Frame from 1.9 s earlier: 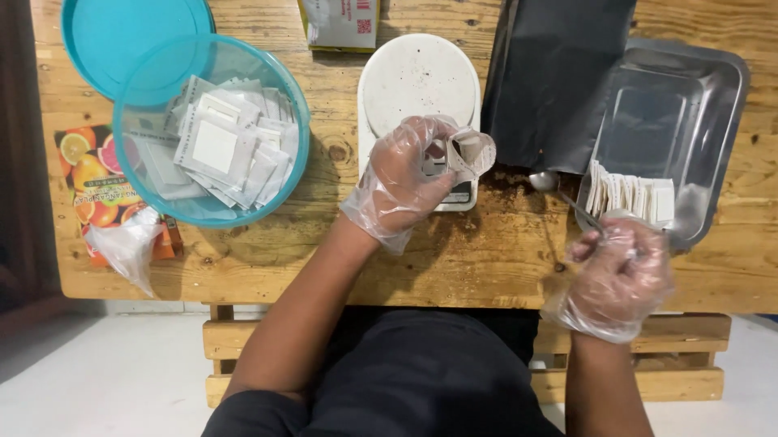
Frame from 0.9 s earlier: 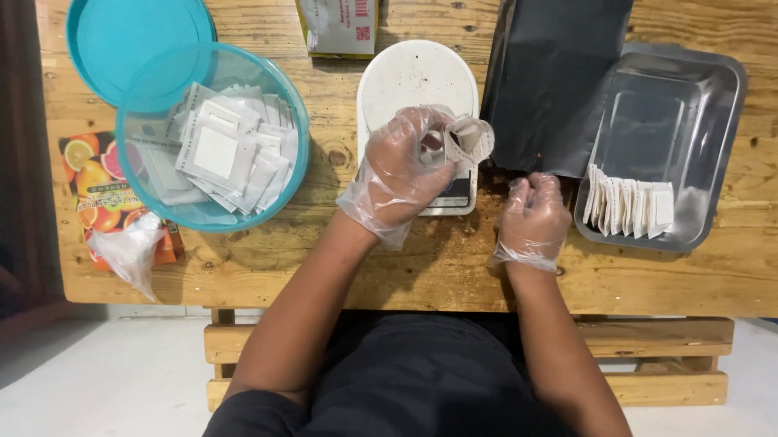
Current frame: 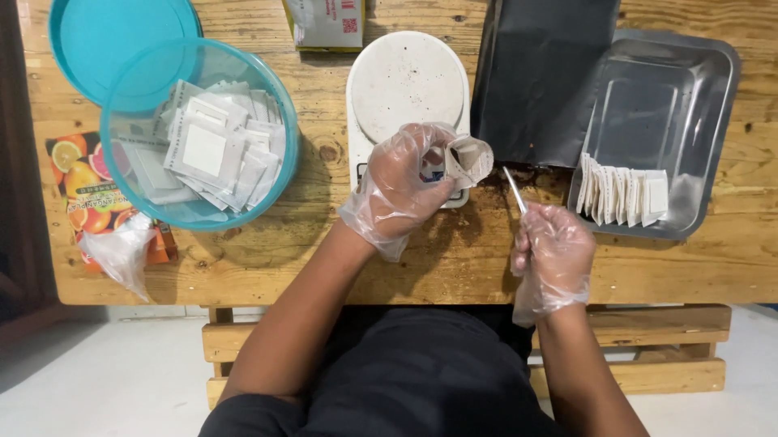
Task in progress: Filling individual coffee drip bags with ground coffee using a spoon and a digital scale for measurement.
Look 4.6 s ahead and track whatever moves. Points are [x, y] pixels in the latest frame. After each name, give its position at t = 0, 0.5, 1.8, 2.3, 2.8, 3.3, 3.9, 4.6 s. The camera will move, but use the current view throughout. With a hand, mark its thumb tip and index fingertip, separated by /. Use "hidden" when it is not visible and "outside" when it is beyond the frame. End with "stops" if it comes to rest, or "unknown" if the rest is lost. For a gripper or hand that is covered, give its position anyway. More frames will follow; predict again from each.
white paper coffee drip bag: [468, 160] [450, 172] [444, 145] [439, 147] [453, 153] [453, 157] [462, 168] [462, 162]
long metal spoon: [513, 189] [515, 226] [449, 164] [595, 206] [543, 184] hidden hidden hidden
left hand: [447, 170]/[450, 140] [426, 178]/[436, 157] [419, 161]/[424, 131] [429, 158]/[419, 125] [437, 165]/[437, 134] [428, 166]/[439, 133] [445, 181]/[458, 146] [448, 174]/[447, 137]
right hand: [532, 217]/[531, 206] [546, 259]/[543, 248] [495, 176]/[493, 161] [650, 203]/[622, 207] [574, 203]/[574, 203] [506, 199]/[513, 179] [449, 187]/[481, 149] [446, 180]/[483, 149]

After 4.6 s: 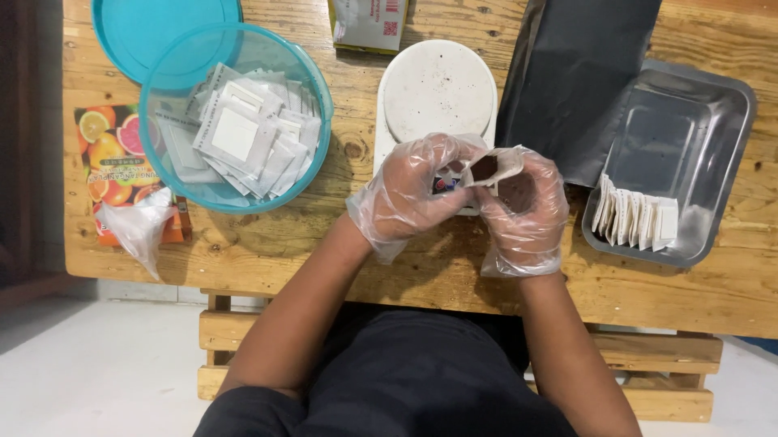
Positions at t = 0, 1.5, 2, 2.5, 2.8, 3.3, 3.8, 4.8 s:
white paper coffee drip bag: [494, 169] [489, 174] [492, 182] [491, 175] [488, 178] [472, 170] [478, 168] [457, 162]
long metal spoon: hidden hidden [531, 187] [521, 193] [526, 217] [540, 232] [524, 219] [566, 234]
left hand: [482, 178]/[484, 143] [489, 182]/[469, 155] [489, 190]/[474, 160] [490, 183]/[471, 155] [483, 183]/[468, 159] [460, 180]/[453, 154] [464, 181]/[457, 151] [446, 170]/[440, 141]
right hand: [472, 186]/[513, 159] [507, 198]/[514, 203] [529, 199]/[535, 194] [526, 220]/[530, 208] [548, 260]/[553, 247] [580, 290]/[575, 284] [561, 266]/[556, 257] [615, 302]/[608, 294]

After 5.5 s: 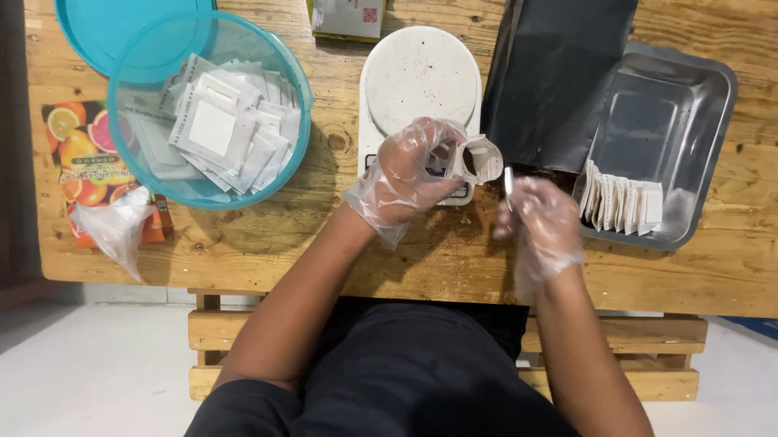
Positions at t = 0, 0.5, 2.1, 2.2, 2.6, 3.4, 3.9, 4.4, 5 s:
white paper coffee drip bag: [479, 160] [483, 167] [414, 92] [414, 92] [414, 92] [419, 92] [449, 127] [469, 161] [475, 167]
left hand: [472, 171]/[461, 142] [477, 180]/[473, 145] [362, 77]/[380, 53] [394, 89]/[382, 60] [383, 103]/[374, 81] [395, 107]/[390, 74] [392, 139]/[401, 90] [472, 175]/[459, 138] [472, 179]/[460, 144]
right hand: [516, 201]/[518, 188] [481, 186]/[502, 154] [469, 90]/[463, 77] [471, 96]/[468, 81] [469, 104]/[469, 93] [409, 107]/[442, 88] [444, 143]/[466, 118] [458, 173]/[477, 135] [482, 187]/[498, 191]

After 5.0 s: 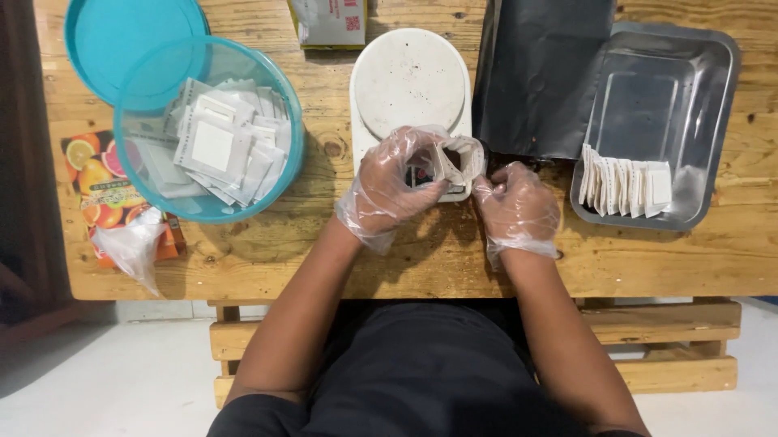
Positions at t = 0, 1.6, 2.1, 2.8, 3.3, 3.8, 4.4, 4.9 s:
white paper coffee drip bag: [461, 160] [476, 161] [465, 163] [457, 162] [450, 154] [446, 149] [434, 142] [427, 132]
long metal spoon: hidden [525, 172] [582, 204] [508, 193] [480, 188] [495, 166] [451, 161] [488, 153]
left hand: [459, 172]/[445, 140] [469, 169]/[458, 137] [450, 174]/[447, 139] [435, 171]/[437, 139] [435, 161]/[431, 129] [437, 158]/[424, 123] [417, 147]/[411, 121] [414, 141]/[403, 112]
right hand: [480, 181]/[496, 184] [534, 182]/[529, 188] [632, 232]/[615, 246] [500, 271]/[536, 201] [505, 213]/[497, 218] [514, 166]/[507, 176] [478, 156]/[459, 183] [518, 147]/[505, 150]

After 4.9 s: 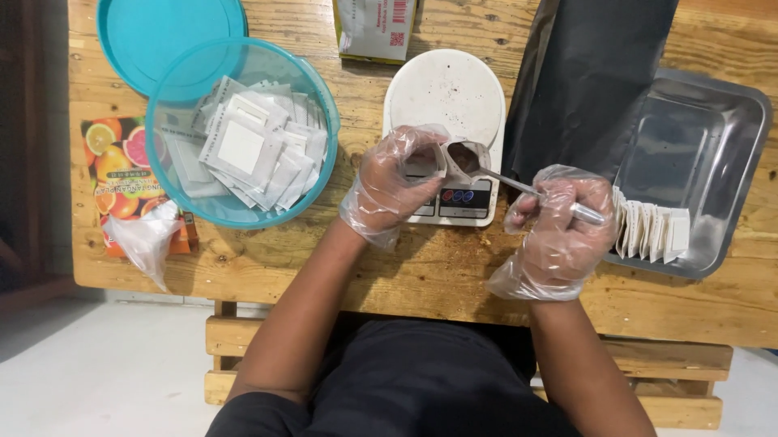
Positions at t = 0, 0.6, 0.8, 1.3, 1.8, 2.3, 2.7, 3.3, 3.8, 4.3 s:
white paper coffee drip bag: [467, 161] [468, 163] [475, 167] [480, 171] [475, 171] [478, 171] [470, 168] [465, 164] [508, 213] [547, 240]
long metal spoon: [525, 188] [547, 190] [545, 196] [522, 205] [533, 197] [507, 199] [533, 195] [562, 200] [596, 254] [631, 288]
left hand: [451, 167]/[444, 138] [453, 174]/[446, 139] [462, 175]/[452, 142] [469, 176]/[458, 146] [466, 173]/[453, 143] [462, 177]/[455, 149] [458, 174]/[448, 142] [446, 173]/[443, 142] [485, 220]/[491, 191] [527, 244]/[535, 216]
right hand: [557, 187]/[544, 189] [596, 190]/[594, 202] [592, 205]/[568, 208] [558, 201]/[538, 219] [571, 193]/[553, 201] [542, 200]/[518, 212] [570, 190]/[557, 199] [619, 202]/[607, 218] [657, 263]/[642, 278] [685, 306]/[671, 317]

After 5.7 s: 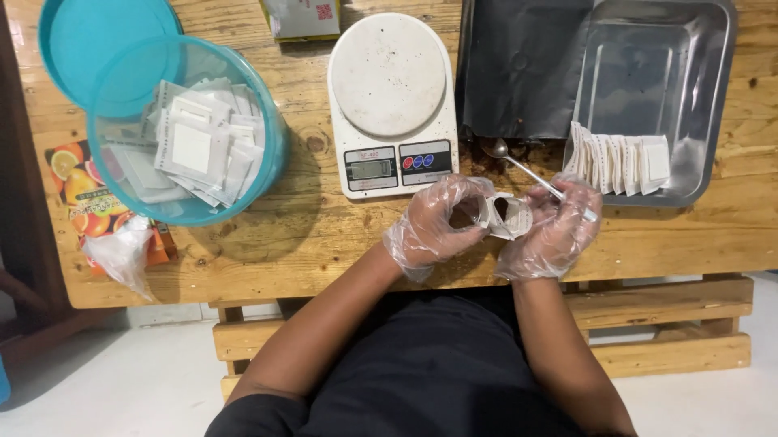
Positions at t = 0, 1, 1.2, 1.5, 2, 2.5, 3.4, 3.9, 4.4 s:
white paper coffee drip bag: [507, 215] [488, 176] [484, 174] [483, 172] [457, 167] [405, 144] [381, 85] stops
left hand: [497, 219]/[493, 191] [474, 183]/[472, 150] [467, 181]/[464, 143] [463, 177]/[466, 142] [448, 164]/[460, 155] [371, 142]/[369, 145] [344, 64]/[337, 52] [343, 107]/[330, 96] [357, 107]/[342, 83]
right hand: [573, 180]/[558, 183] [510, 171]/[512, 150] [514, 178]/[513, 158] [481, 178]/[495, 158] [456, 173]/[481, 156] [432, 138]/[437, 136] [436, 69]/[429, 58] [433, 93]/[430, 82] [419, 88]/[428, 76]

